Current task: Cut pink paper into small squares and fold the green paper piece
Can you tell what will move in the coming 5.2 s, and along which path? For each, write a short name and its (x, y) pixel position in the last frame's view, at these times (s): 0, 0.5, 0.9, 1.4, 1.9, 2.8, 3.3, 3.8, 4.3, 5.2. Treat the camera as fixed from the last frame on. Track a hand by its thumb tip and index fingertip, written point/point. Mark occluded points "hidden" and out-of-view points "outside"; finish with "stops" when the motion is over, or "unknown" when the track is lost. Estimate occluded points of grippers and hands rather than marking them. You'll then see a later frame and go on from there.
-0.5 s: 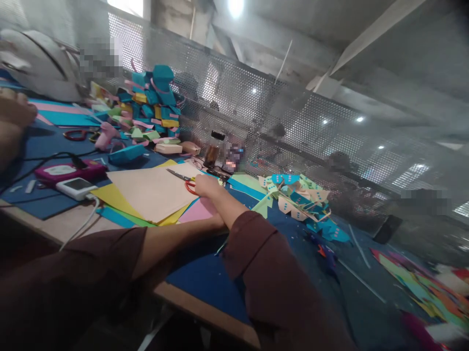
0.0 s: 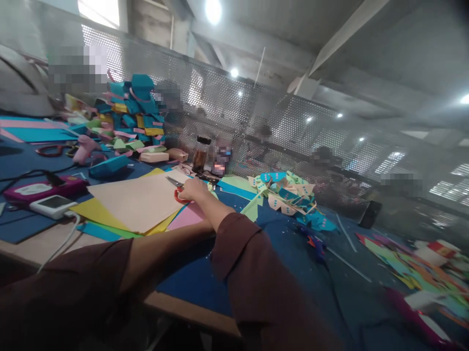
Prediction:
red and yellow handled scissors: (181, 189) (244, 184) (291, 231) (286, 250) (283, 256) stops
folded light green paper piece: hidden (237, 224) (244, 217) (242, 211) (244, 220) stops
right hand: (178, 194)/(186, 189) (230, 194)/(223, 190) (284, 236)/(285, 244) (277, 258)/(282, 261) (276, 266)/(281, 267) (277, 267)/(281, 268) (278, 266)/(282, 268) (278, 266)/(286, 269) stops

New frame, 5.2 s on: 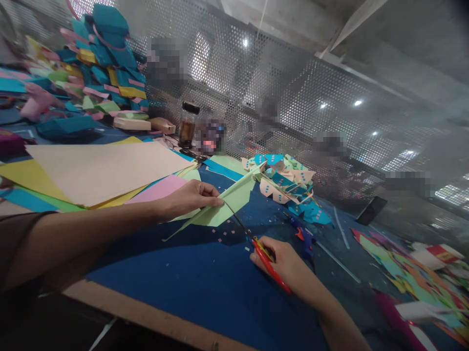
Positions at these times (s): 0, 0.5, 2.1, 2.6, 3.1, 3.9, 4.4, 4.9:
red and yellow handled scissors: (258, 249) (258, 248) (227, 210) (121, 165) (125, 172) stops
folded light green paper piece: (221, 207) (222, 206) (212, 210) hidden hidden (227, 224) (225, 227) (230, 244)
right hand: (253, 256)/(264, 264) (253, 254)/(263, 262) (222, 220)/(233, 222) (127, 172)/(133, 168) (222, 181)/(220, 179) (258, 221)/(260, 216) (242, 237)/(235, 229) (246, 251)/(242, 253)

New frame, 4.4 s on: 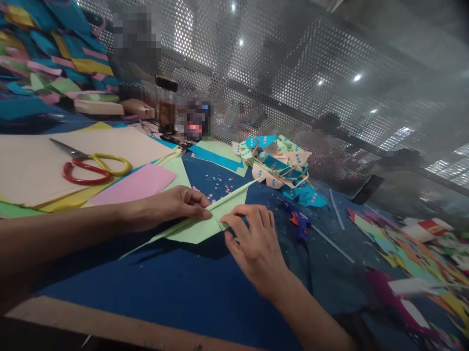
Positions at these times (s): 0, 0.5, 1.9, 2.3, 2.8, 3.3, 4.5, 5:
folded light green paper piece: (210, 219) (217, 236) stops
left hand: (215, 217)/(209, 217) (223, 232)/(218, 233) (219, 222)/(222, 230) (216, 225)/(221, 236) (222, 226)/(219, 232) (220, 224)/(220, 233) (219, 224)/(221, 229) (220, 225)/(221, 229)
right hand: (230, 229)/(222, 220) (235, 242)/(231, 244) (233, 241)/(230, 244) (233, 240)/(233, 245) (234, 238)/(234, 244) stops

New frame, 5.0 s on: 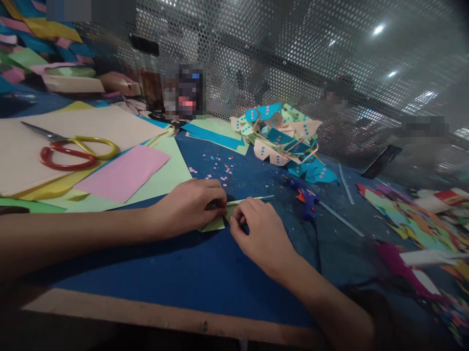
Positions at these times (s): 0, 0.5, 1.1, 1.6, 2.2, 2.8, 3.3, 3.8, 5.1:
right hand: (236, 218)/(239, 224) (235, 218)/(231, 218) (237, 220)/(225, 218) (247, 229)/(233, 231) (243, 226)/(225, 217) (251, 227)/(235, 231) (250, 226)/(234, 228) (244, 223)/(224, 215) (247, 205)/(248, 207)

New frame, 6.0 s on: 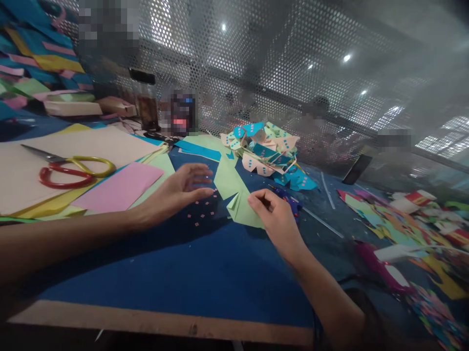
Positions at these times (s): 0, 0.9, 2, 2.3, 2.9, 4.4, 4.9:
folded light green paper piece: (236, 197) (228, 215) (229, 222) (226, 229) (227, 230) (226, 234) (226, 234)
left hand: (213, 188)/(210, 170) (217, 203)/(210, 198) (215, 220)/(215, 216) (213, 218)/(214, 221) (212, 218)/(219, 218) (216, 219)/(214, 223) (214, 216)/(213, 220)
right hand: (249, 197)/(247, 203) (234, 207)/(236, 214) (231, 215)/(227, 216) (228, 220)/(225, 221) (229, 219)/(227, 220) (228, 224)/(226, 225) (225, 222)/(227, 224)

